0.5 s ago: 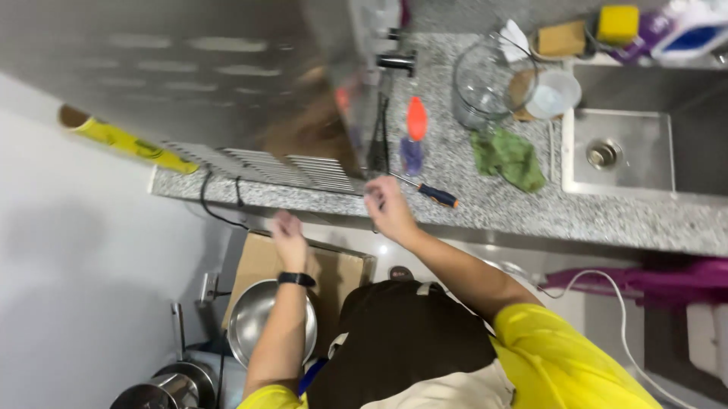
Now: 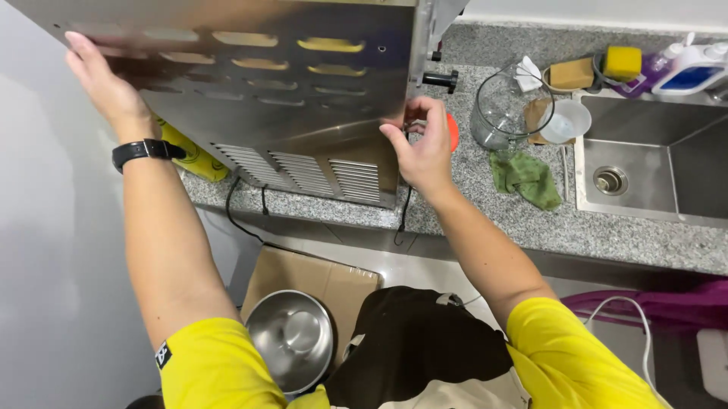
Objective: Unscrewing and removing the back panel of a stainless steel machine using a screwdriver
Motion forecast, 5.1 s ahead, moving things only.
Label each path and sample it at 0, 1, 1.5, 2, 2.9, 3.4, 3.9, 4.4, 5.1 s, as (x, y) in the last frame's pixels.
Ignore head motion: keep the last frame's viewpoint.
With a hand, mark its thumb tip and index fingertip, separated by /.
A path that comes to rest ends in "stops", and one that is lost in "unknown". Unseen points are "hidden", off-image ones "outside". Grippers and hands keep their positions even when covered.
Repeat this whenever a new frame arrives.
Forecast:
vented stainless steel panel: (273, 100) (278, 110) (269, 107) (270, 114) (345, 112) (345, 112) (331, 104) (289, 91) (276, 96)
left hand: (69, 42)/(78, 27) (79, 49)/(62, 40) (94, 61)/(111, 52) (92, 71)/(46, 72) (225, 168)/(235, 170) (229, 167)/(235, 171) (208, 153)/(218, 155) outside outside
right hand: (386, 127)/(409, 108) (383, 126)/(404, 111) (380, 128)/(403, 110) (382, 127)/(405, 107) (390, 124)/(412, 113) (390, 126)/(413, 123) (400, 120)/(423, 106) (411, 19)/outside (400, 7)/outside

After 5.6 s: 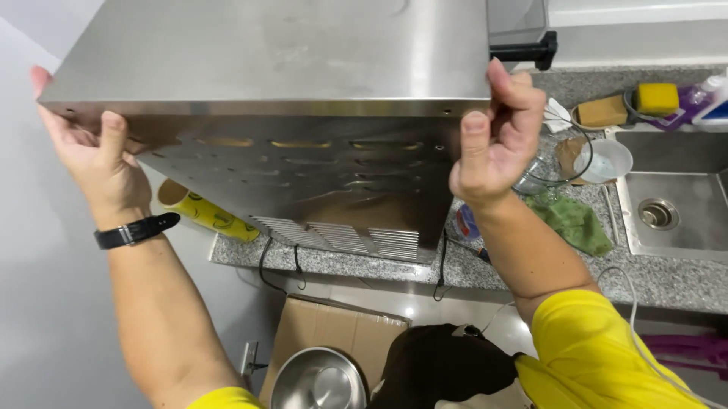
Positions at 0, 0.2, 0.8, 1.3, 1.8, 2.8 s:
vented stainless steel panel: (307, 170) (309, 171) (327, 170) (326, 177) stops
stainless steel machine lid: (290, 45) (290, 45) (290, 45) (290, 45) outside (381, 20)
left hand: (115, 113)/(38, 71) (116, 111)/(40, 72) (125, 112)/(44, 80) (232, 127)/(150, 89) (406, 105)/(390, 73) (412, 89)/(381, 45)
right hand: (477, 119)/(492, 73) (475, 116)/(488, 75) (497, 112)/(499, 82) (507, 112)/(501, 73) (506, 125)/(446, 82) (534, 76)/(459, 38)

